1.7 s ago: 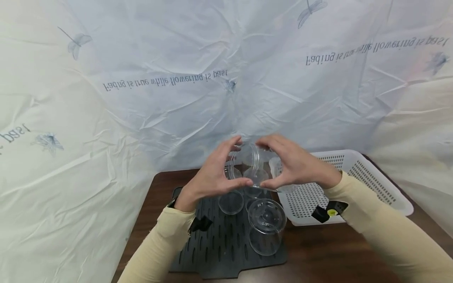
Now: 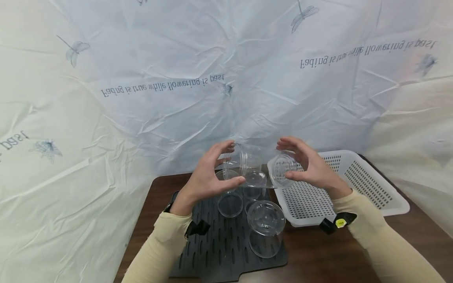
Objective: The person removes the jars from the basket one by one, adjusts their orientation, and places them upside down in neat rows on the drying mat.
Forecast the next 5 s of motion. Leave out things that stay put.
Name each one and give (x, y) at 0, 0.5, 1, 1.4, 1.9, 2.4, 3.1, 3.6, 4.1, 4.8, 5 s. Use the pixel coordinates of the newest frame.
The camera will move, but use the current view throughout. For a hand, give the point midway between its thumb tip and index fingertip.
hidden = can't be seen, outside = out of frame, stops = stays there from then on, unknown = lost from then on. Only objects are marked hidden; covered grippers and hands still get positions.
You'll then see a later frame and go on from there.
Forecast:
large clear plastic jar: (262, 166) (261, 164) (261, 163) (261, 164) (262, 163) (259, 167) (251, 184) (239, 196) (233, 197) (227, 202) (225, 204)
left hand: (241, 160) (239, 160) (238, 160) (238, 159) (235, 160) (219, 166) (203, 186) (203, 202) (204, 209) stops
right hand: (285, 157) (287, 158) (285, 161) (283, 161) (284, 158) (285, 157) (277, 167) (257, 177) (245, 182) (229, 194) (227, 196)

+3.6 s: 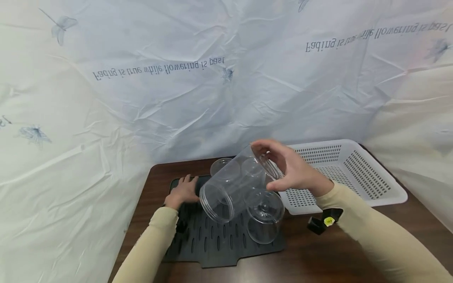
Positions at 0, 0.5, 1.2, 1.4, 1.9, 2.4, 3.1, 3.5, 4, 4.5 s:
large clear plastic jar: (239, 185) (233, 187) (226, 191) (225, 193) (222, 197) (221, 199) (215, 203) (216, 207) (215, 210) (217, 212)
right hand: (258, 166) (245, 171) (228, 183) (227, 185) (223, 189) (219, 191) (212, 195) (211, 198) (210, 203) (211, 204)

